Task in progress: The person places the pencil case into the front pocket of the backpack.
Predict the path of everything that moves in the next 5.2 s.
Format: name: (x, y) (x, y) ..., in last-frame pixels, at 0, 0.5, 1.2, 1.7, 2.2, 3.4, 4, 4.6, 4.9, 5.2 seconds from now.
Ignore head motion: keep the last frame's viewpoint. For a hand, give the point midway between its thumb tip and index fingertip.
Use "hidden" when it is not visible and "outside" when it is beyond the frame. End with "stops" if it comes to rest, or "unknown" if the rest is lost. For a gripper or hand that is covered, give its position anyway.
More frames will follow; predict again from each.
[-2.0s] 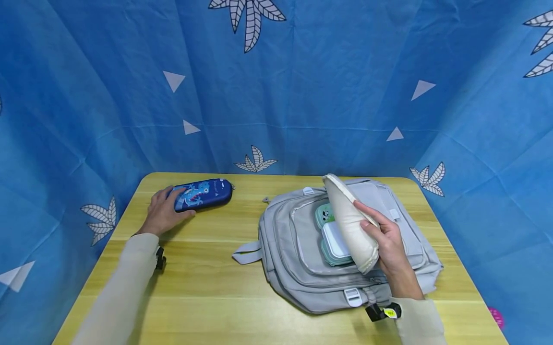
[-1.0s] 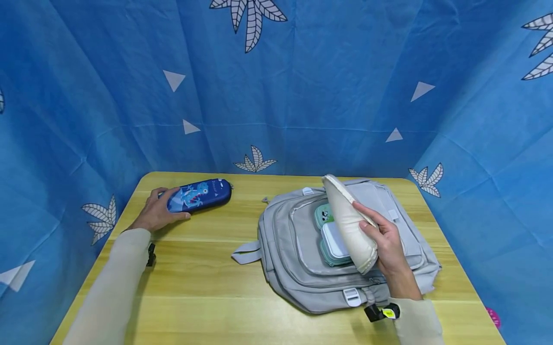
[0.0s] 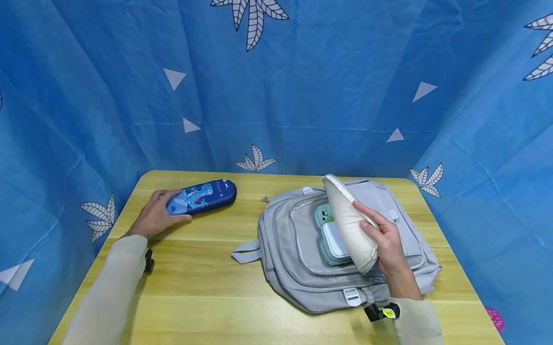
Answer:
blue dinosaur pencil case: (201, 197) (211, 197) (231, 204) (240, 209) (252, 212) (264, 216) (261, 220) (262, 217) (269, 214) (276, 209)
left hand: (190, 202) (198, 202) (217, 207) (226, 211) (237, 214) (249, 217) (247, 221) (247, 219) (254, 215) (261, 211)

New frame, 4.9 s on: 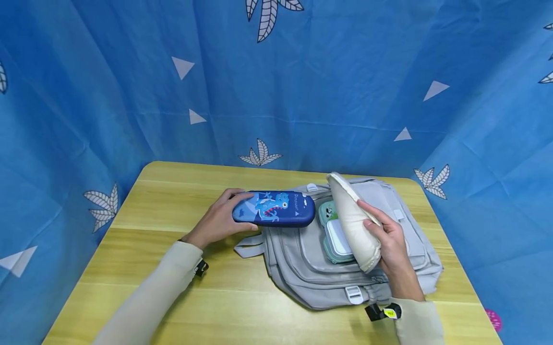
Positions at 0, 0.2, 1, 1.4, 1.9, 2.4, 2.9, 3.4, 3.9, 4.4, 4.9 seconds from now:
blue dinosaur pencil case: (273, 209) (280, 204) (299, 202) (304, 201) (311, 201) stops
left hand: (258, 209) (265, 206) (283, 204) (289, 204) (298, 205) (301, 205) (298, 206) stops
right hand: (361, 209) (361, 209) (362, 209) (362, 209) (362, 211) (360, 210) (360, 208) (352, 204) (340, 195) stops

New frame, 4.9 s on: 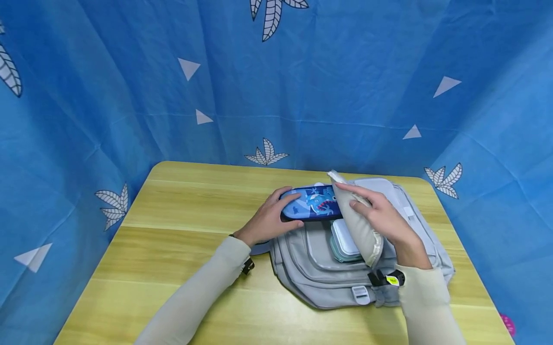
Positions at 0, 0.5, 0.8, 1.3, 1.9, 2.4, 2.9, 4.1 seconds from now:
blue dinosaur pencil case: (318, 203) (319, 204) (318, 204) (324, 203) (326, 208) (320, 211) stops
gray backpack with front pocket flap: (359, 242) (358, 242) (358, 242) (358, 242) (355, 243) (352, 252) stops
left hand: (303, 207) (292, 205) (292, 207) (296, 204) (309, 210) (306, 212) (315, 212) (315, 215)
right hand: (344, 193) (356, 190) (357, 191) (349, 194) (351, 192) (349, 199) (347, 200) (343, 199)

